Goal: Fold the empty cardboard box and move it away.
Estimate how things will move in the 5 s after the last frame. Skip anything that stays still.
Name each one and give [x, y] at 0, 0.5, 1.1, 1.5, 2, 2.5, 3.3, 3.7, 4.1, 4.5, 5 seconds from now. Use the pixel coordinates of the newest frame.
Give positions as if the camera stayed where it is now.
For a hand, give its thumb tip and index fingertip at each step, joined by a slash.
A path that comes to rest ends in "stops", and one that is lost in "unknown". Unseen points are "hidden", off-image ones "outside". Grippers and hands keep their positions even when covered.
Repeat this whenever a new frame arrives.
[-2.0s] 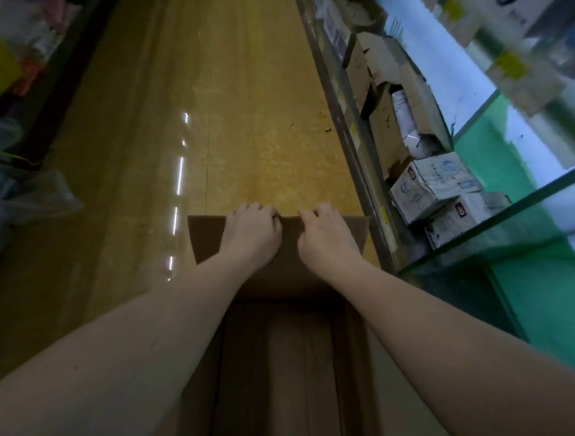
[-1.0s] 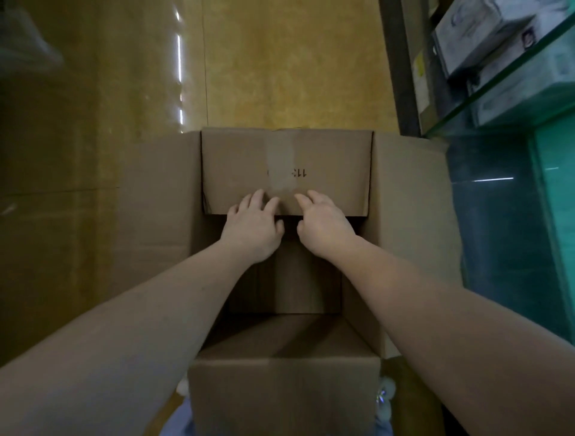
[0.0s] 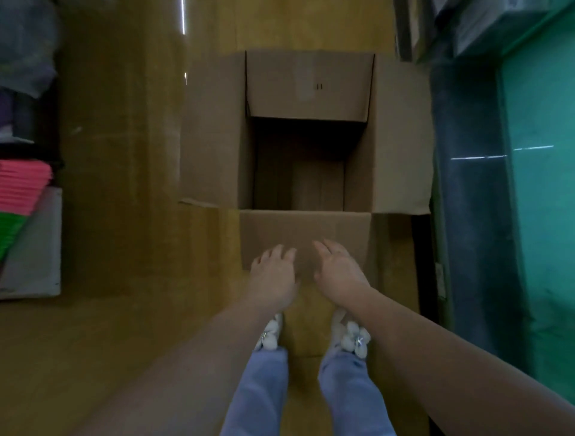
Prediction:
brown cardboard box: [305, 148] [303, 159] [309, 156] [306, 138] [306, 141] [307, 146] [304, 151] [308, 144] [319, 138] [315, 147] [321, 150]
left hand: [299, 272]/[293, 242] [301, 263]/[302, 264] [306, 276]/[317, 267] [302, 189]/[298, 186] [300, 172]/[296, 155] [299, 169]/[292, 160] [194, 135]/[180, 133] [173, 112]/[165, 120] [273, 96]/[266, 93] [308, 133]/[301, 126] [330, 127]/[325, 112]
right hand: [317, 267]/[314, 236] [318, 268]/[306, 242] [316, 276]/[304, 244] [336, 192]/[319, 155] [330, 173]/[318, 143] [314, 182]/[309, 166] [236, 146]/[242, 133] [246, 134]/[251, 119] [301, 119]/[303, 103] [316, 138]/[318, 125] [390, 122]/[399, 106]

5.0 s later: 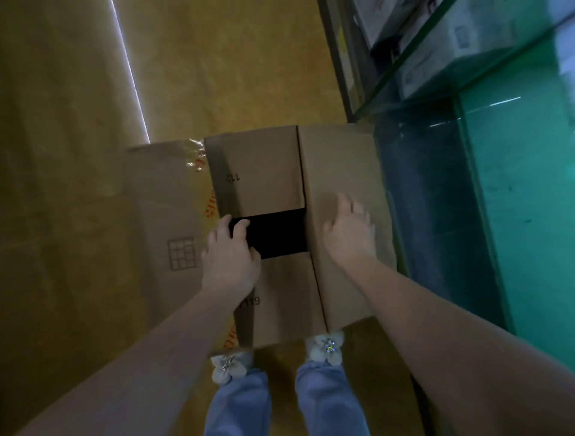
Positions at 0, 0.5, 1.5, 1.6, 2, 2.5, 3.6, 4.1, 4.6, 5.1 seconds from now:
brown cardboard box: [261, 236] [262, 237] [269, 240] [249, 246] [224, 245] [230, 241] [147, 250] hidden hidden hidden
left hand: [252, 243]/[245, 216] [327, 236]/[327, 205] [367, 218]/[361, 184] [340, 229]/[330, 189] [207, 239]/[197, 219] [207, 227]/[141, 219] [84, 221]/outside unknown
right hand: [330, 220]/[340, 190] [368, 206]/[385, 189] [384, 193]/[386, 182] [344, 200]/[345, 187] [244, 237]/[250, 218] [255, 219]/[322, 196] [161, 187]/[289, 140] unknown

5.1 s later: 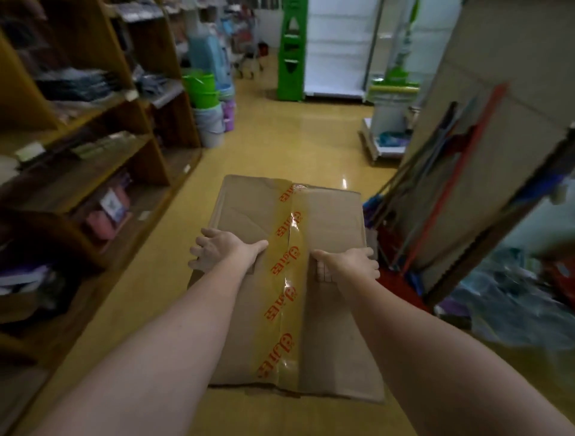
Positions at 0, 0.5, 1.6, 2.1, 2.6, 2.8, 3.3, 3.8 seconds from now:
brown cardboard box: [289, 277] [189, 220] [148, 143] [161, 145] [174, 171] [176, 179] [178, 190] [180, 194]
left hand: [266, 239]/[201, 229] [160, 194]/[96, 196] [136, 128]/[104, 124] [153, 136]/[127, 132] [167, 164]/[148, 161] [169, 173]/[152, 170] [171, 185]/[155, 182] [171, 191]/[158, 187]
right hand: [312, 247]/[368, 252] [200, 190]/[245, 191] [160, 129]/[191, 136] [172, 136]/[196, 141] [183, 165]/[202, 169] [186, 173]/[204, 176] [188, 186]/[204, 189] [190, 191]/[207, 192]

